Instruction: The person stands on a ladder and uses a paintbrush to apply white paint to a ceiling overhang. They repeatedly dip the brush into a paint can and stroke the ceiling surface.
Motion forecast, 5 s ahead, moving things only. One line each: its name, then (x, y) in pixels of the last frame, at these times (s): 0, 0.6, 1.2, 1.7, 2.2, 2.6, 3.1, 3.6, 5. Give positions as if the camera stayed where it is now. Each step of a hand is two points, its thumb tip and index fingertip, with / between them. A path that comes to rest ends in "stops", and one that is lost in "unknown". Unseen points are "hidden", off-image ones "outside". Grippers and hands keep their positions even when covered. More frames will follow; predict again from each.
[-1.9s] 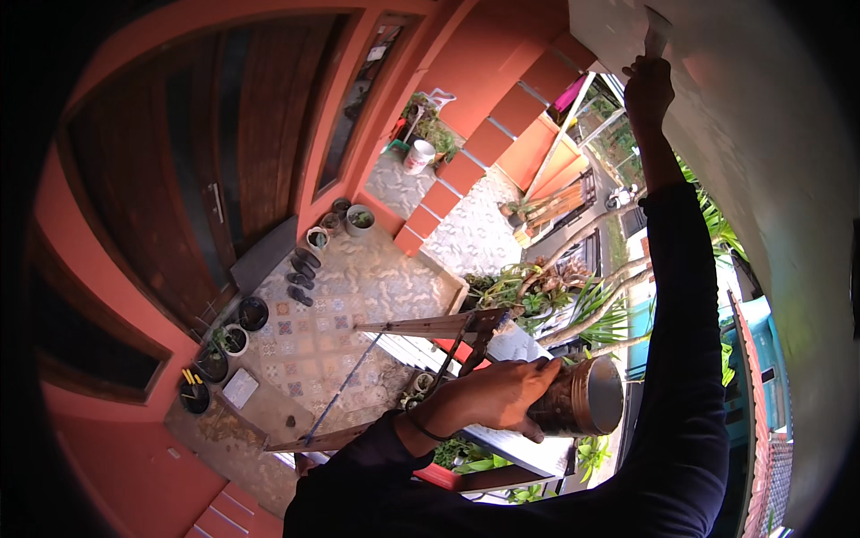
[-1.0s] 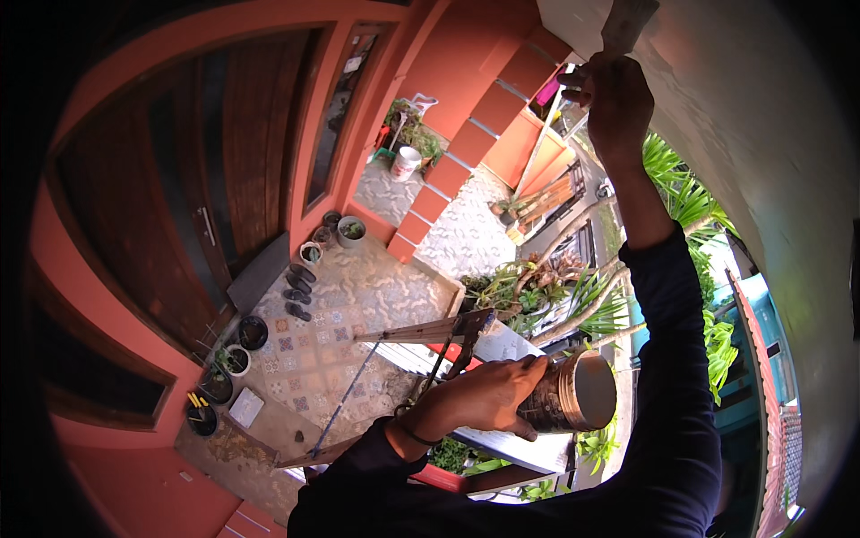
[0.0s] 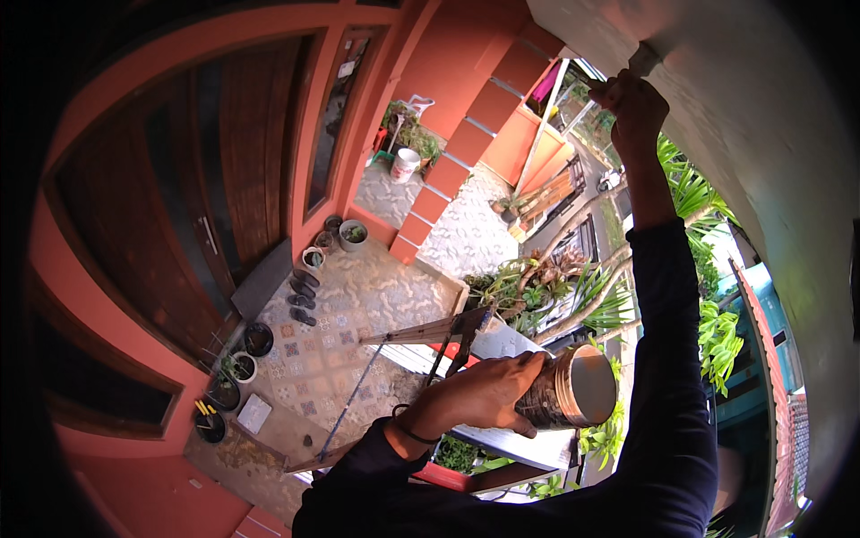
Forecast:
flat paintbrush: (640, 66) (619, 94) outside (575, 25) (570, 12) (577, 14) (585, 39) (633, 95) (645, 72)
right hand: (595, 82)/(608, 90) (591, 94)/(595, 105) (530, 0)/(532, 6) (555, 43)/(557, 45) (533, 28)/(539, 33) (563, 32)/(572, 35) (583, 58)/(586, 61) (594, 97)/(607, 105) (594, 85)/(601, 90)

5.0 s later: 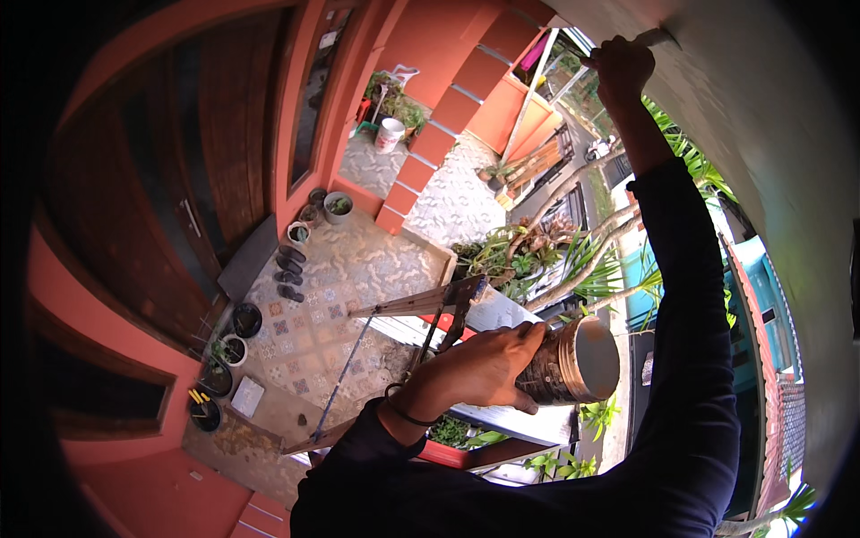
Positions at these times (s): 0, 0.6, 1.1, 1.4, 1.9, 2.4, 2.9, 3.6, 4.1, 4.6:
flat paintbrush: (645, 40) (639, 100) (667, 317) (647, 342) (604, 348) (591, 344) (617, 343) (607, 349) (613, 347) (605, 346)
small paint can: (570, 363) (569, 358) (566, 348) (559, 347) (553, 347) stops
right hand: (591, 51)/(598, 56) (642, 125)/(639, 134) (699, 335)/(707, 317) (683, 353)/(685, 339) (631, 360)/(633, 350) (612, 354)/(611, 342) (656, 359)/(654, 346) (643, 373)/(646, 359) (631, 375)/(642, 365) (622, 375)/(623, 359)

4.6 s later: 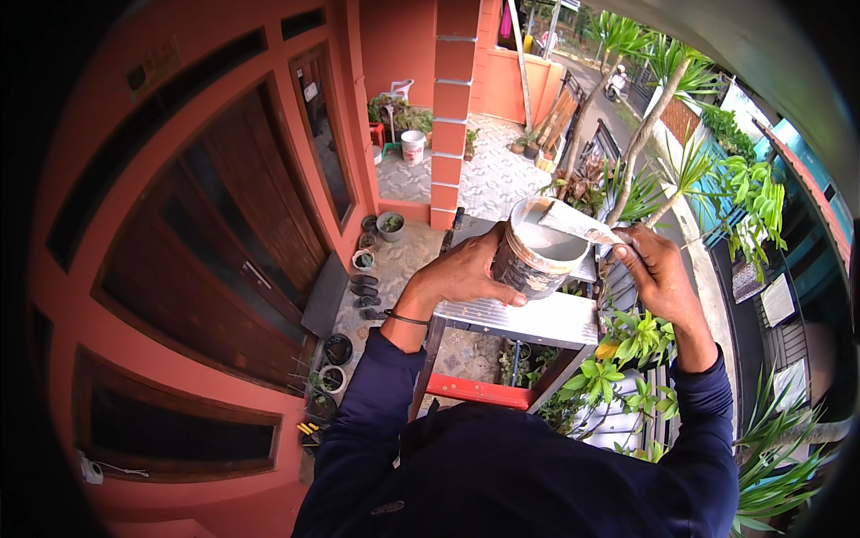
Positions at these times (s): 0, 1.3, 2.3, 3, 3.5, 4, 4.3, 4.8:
flat paintbrush: (587, 229) outside outside (630, 2) outside outside (640, 12) outside
small paint can: (539, 250) (550, 256) (556, 269) (554, 267) (550, 269) stops
left hand: (525, 308)/(520, 224) (527, 311)/(521, 236) (525, 321)/(525, 245) (524, 318)/(523, 243) stops
right hand: (618, 251)/(615, 237) (565, 8)/(567, 6) outside (610, 25)/(607, 17) (564, 13)/(564, 7) (599, 8)/(585, 11) (652, 33)/(629, 31) (597, 6)/(594, 7)

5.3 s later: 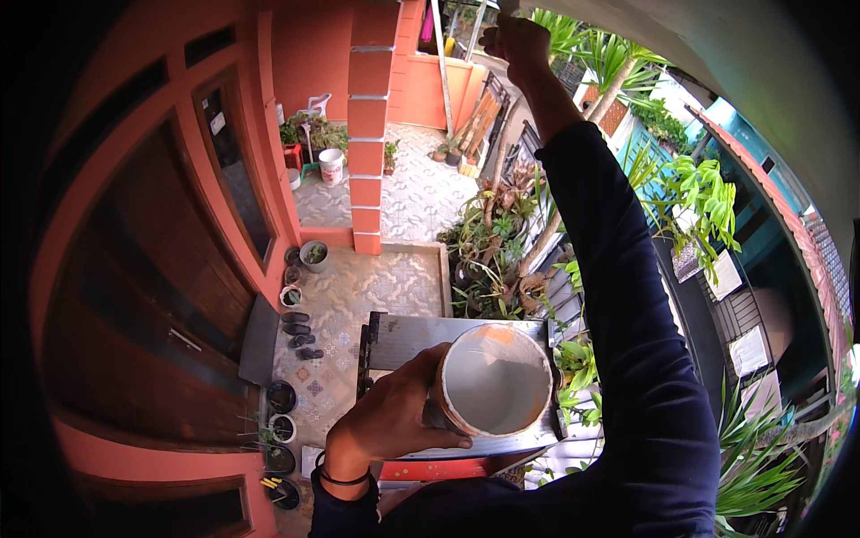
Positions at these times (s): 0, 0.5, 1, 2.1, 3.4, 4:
flat paintbrush: (508, 8) outside outside outside outside outside
right hand: (490, 17)/(491, 22) outside outside outside outside (475, 3)/(468, 12)

